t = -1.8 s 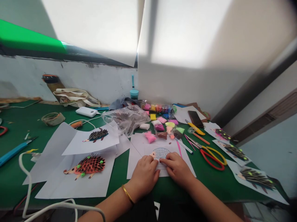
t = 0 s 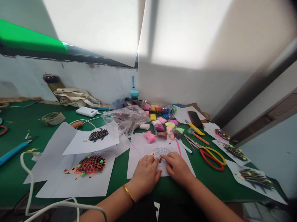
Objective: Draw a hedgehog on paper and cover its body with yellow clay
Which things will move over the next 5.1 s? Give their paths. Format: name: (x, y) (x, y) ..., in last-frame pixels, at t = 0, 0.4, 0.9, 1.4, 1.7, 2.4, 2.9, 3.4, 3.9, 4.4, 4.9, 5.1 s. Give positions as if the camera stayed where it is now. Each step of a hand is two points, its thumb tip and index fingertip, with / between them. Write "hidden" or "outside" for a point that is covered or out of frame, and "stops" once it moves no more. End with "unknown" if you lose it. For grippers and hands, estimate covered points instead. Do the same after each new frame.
small piece of brown clay: hidden hidden hidden hidden hidden hidden hidden hidden hidden (169, 146) (161, 153) (161, 154)
left hand: (160, 171)/(160, 160) (160, 171)/(161, 160) (160, 171)/(160, 162) (158, 170)/(158, 166) (158, 170)/(158, 167) (159, 171)/(162, 162) (159, 172)/(160, 162) (159, 171)/(163, 162) (158, 172)/(160, 160) (155, 164)/(155, 158) (160, 151)/(161, 158) (160, 152)/(160, 158)
right hand: (168, 163)/(160, 158) (169, 163)/(160, 158) (168, 164)/(160, 159) (168, 164)/(159, 160) (168, 166)/(159, 162) (168, 164)/(160, 160) (169, 163)/(161, 158) (169, 162)/(161, 157) (171, 143)/(169, 143) (170, 147)/(168, 147) (163, 154)/(160, 154) (164, 155)/(161, 154)

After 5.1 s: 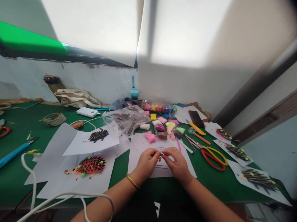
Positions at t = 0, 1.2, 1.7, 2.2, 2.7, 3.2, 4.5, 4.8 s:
left hand: (160, 152)/(161, 159) (159, 151)/(160, 157) (158, 150)/(159, 157) (163, 155)/(162, 158) (164, 157)/(163, 159) (164, 157)/(163, 158) (167, 157)/(166, 162) (166, 157)/(166, 162)
right hand: (164, 155)/(162, 155) (166, 159)/(160, 150) (165, 160)/(159, 151) (167, 158)/(161, 153) (170, 157)/(163, 154) (168, 158)/(163, 154) (164, 160)/(162, 154) (165, 159)/(162, 157)

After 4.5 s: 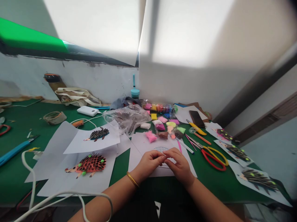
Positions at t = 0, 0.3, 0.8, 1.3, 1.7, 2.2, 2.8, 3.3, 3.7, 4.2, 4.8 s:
left hand: (167, 157)/(166, 161) (167, 157)/(167, 162) (166, 155)/(164, 159) (165, 153)/(164, 160) (165, 154)/(165, 161) (163, 151)/(164, 162) (166, 155)/(164, 160) stops

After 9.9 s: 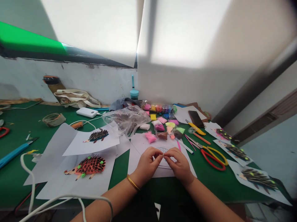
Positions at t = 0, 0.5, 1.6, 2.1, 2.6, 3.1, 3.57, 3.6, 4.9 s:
left hand: (162, 156)/(163, 156) (162, 156)/(162, 157) (166, 177)/(167, 168) (169, 179)/(167, 161) stops
right hand: (165, 157)/(164, 157) (165, 157)/(164, 157) (168, 158)/(164, 159) (168, 158)/(165, 158) (172, 160)/(166, 158) stops

